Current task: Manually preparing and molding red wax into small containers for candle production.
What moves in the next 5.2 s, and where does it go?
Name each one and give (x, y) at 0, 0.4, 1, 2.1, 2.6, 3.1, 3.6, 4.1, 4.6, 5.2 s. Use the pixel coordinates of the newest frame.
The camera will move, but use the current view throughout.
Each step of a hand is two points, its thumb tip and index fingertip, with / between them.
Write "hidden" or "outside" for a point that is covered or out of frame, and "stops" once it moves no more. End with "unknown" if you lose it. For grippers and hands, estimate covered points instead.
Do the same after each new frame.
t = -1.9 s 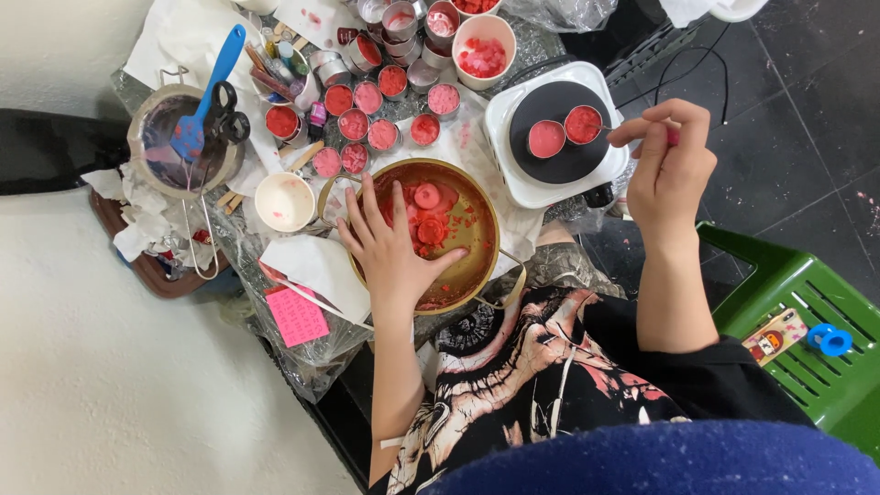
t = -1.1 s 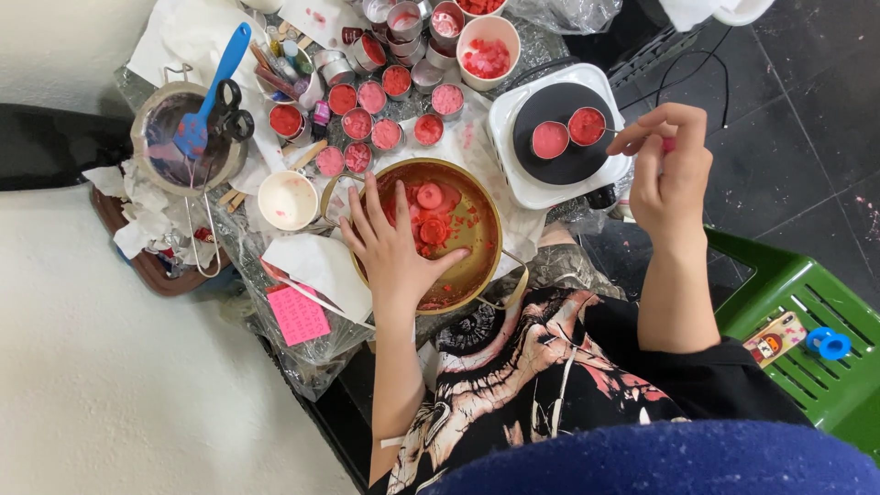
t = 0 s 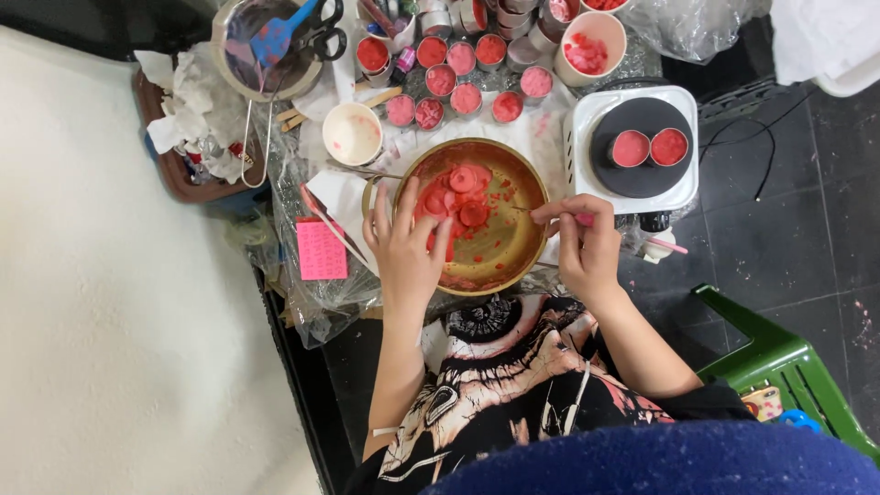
small metal tin of red wax: (507, 107) (507, 107) (507, 107) (507, 107) (507, 107) (504, 108) (423, 189) (398, 197) (442, 205) (451, 219)
thin metal tool with pink handle: (550, 213) (542, 215) (539, 213) (677, 195) (680, 186) (616, 196) (525, 211) (486, 229) (495, 226) (507, 222)
left hand: (446, 221)/(432, 224) (451, 225)/(445, 225) (455, 224)/(443, 233) (470, 232)/(450, 202) (520, 137)/(502, 107) (509, 124)/(493, 92) (403, 192)/(428, 163) (379, 194)/(410, 170) (422, 196)/(446, 200) (434, 202)/(468, 200)
right hand: (565, 212)/(568, 201) (550, 212)/(552, 201) (545, 210)/(546, 199) (693, 187)/(694, 175) (703, 186)/(726, 169) (634, 192)/(639, 174) (535, 213)/(513, 208) (468, 242)/(482, 233) (482, 228)/(480, 217) (499, 220)/(493, 211)

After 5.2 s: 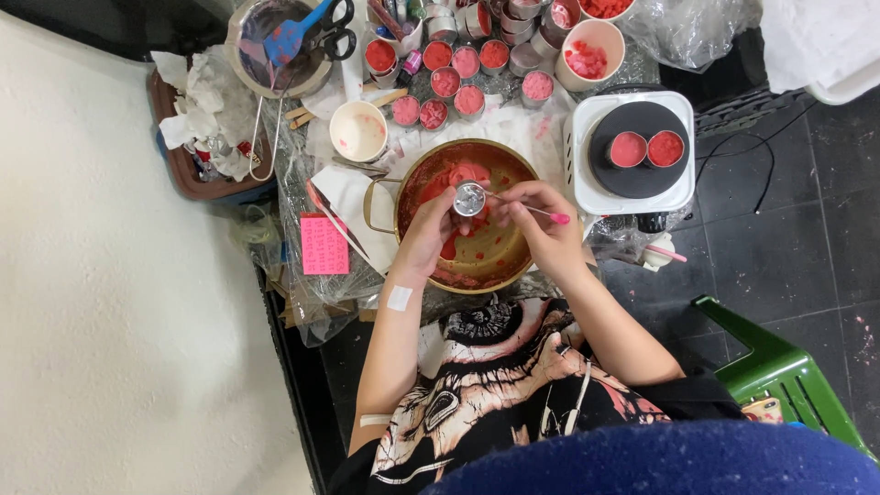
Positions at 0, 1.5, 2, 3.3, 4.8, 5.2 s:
small metal tin of red wax: (469, 199) (451, 185) (453, 188) (471, 206) (433, 198) (449, 199)
thin metal tool with pink handle: (523, 206) (535, 196) (535, 196) (525, 222) (491, 201) (480, 200)
left hand: (449, 186)/(483, 187) (452, 203)/(442, 157) (463, 208)/(449, 168) (479, 227)/(467, 186) (427, 205)/(435, 178) (452, 211)/(447, 176)
right hand: (515, 205)/(509, 196) (536, 187)/(520, 191) (514, 201)/(520, 194) (502, 207)/(519, 212) (514, 222)/(513, 203) (488, 212)/(489, 193)

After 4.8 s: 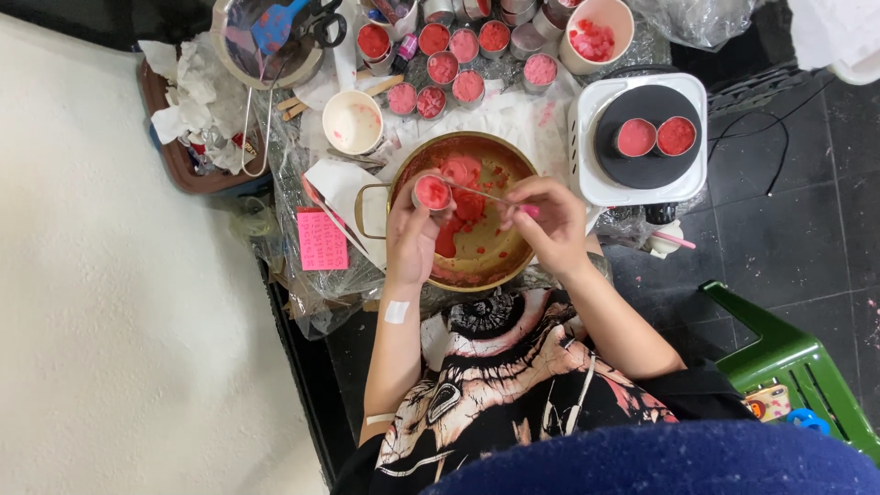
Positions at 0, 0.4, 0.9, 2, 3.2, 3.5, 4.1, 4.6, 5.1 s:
small metal tin of red wax: (432, 194) (448, 194) (455, 205) (454, 203) (426, 197) (436, 201) (449, 205) (447, 201) (453, 209)
thin metal tool with pink handle: (491, 197) (480, 196) (483, 201) (480, 196) (469, 195) stops
left hand: (425, 202)/(433, 173) (451, 208)/(445, 170) (443, 217)/(458, 185) (461, 219)/(449, 179) (411, 201)/(426, 176) (424, 204)/(431, 175) (438, 216)/(442, 184) (445, 213)/(437, 180) (449, 221)/(443, 188)
right hand: (515, 218)/(514, 198) (489, 207)/(489, 188) (493, 206)/(492, 196) (490, 201)/(487, 191) (488, 211)/(469, 185) (484, 207)/(476, 194) stops

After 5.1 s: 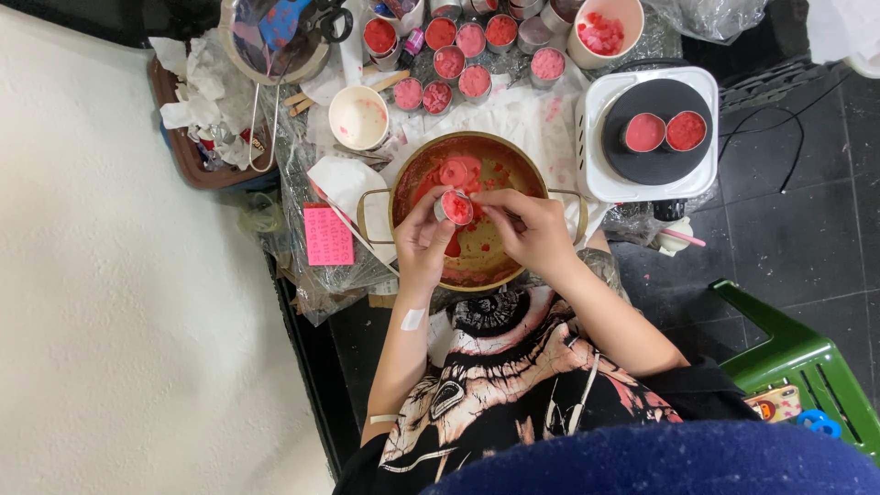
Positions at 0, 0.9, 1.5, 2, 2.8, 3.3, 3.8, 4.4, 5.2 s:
left hand: (451, 220)/(446, 187) (444, 220)/(452, 189) (437, 217)/(454, 190) (435, 215)/(462, 194) (423, 205)/(449, 182) (428, 207)/(443, 177) (441, 215)/(443, 193) (427, 209)/(451, 196) (428, 207)/(443, 184)
right hand: (488, 208)/(480, 197) (486, 211)/(479, 200) (485, 212)/(479, 202) (486, 208)/(480, 197) (492, 213)/(462, 184) (483, 211)/(473, 200) (485, 211)/(476, 200) (480, 212)/(473, 200) (494, 198)/(489, 184)

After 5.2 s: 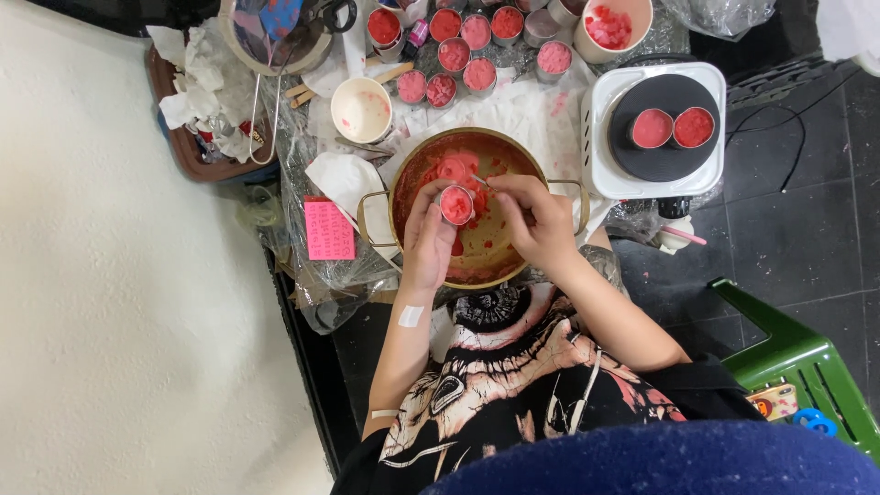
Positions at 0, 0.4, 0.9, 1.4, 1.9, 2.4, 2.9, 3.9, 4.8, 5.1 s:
thin metal tool with pink handle: (484, 182) (467, 195) (469, 185) (477, 195) (476, 189) (472, 193) (472, 192) (470, 197) (472, 210) (470, 188)
left hand: (434, 203)/(449, 180) (435, 203)/(448, 176) (427, 201)/(460, 194) (433, 201)/(451, 176) (459, 215)/(438, 174) (460, 218)/(438, 184) (466, 223)/(448, 206) (428, 213)/(455, 192) (439, 207)/(438, 174) (442, 209)/(444, 176)
right hand: (501, 195)/(496, 181) (487, 208)/(477, 193) (488, 207)/(479, 188) (493, 206)/(492, 194) (494, 199)/(495, 188) (491, 203)/(485, 191) (491, 204)/(485, 192) (487, 208)/(483, 198) (487, 214)/(475, 188) (486, 205)/(478, 182)

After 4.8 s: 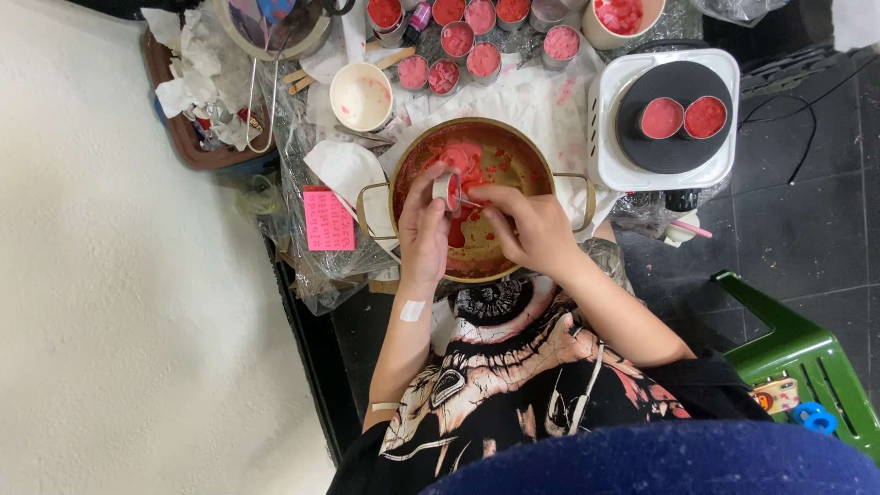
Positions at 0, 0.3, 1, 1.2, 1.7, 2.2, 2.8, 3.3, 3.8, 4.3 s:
small metal tin of red wax: (447, 193) (452, 193) (450, 197) (455, 203) (454, 211) (442, 205) (444, 200) (448, 196) (442, 204) (449, 204)
thin metal tool with pink handle: (473, 203) (471, 181) (467, 183) (467, 188) (471, 198) hidden hidden hidden (475, 184) (476, 188)
left hand: (439, 200)/(439, 165) (443, 202)/(445, 167) (432, 200)/(447, 172) (435, 203)/(458, 180) (424, 195)/(468, 192) (412, 190)/(451, 183) (421, 193)/(446, 175) (434, 197)/(443, 163) (415, 191)/(456, 175) (420, 193)/(455, 174)
right hand: (489, 208)/(476, 181) (488, 198)/(480, 175) (486, 198)/(478, 180) (491, 202)/(478, 187) (489, 205)/(487, 191) (509, 214)/(465, 180) (510, 212)/(471, 168) (498, 197)/(486, 162) (490, 195)/(488, 182) (492, 198)/(493, 186)

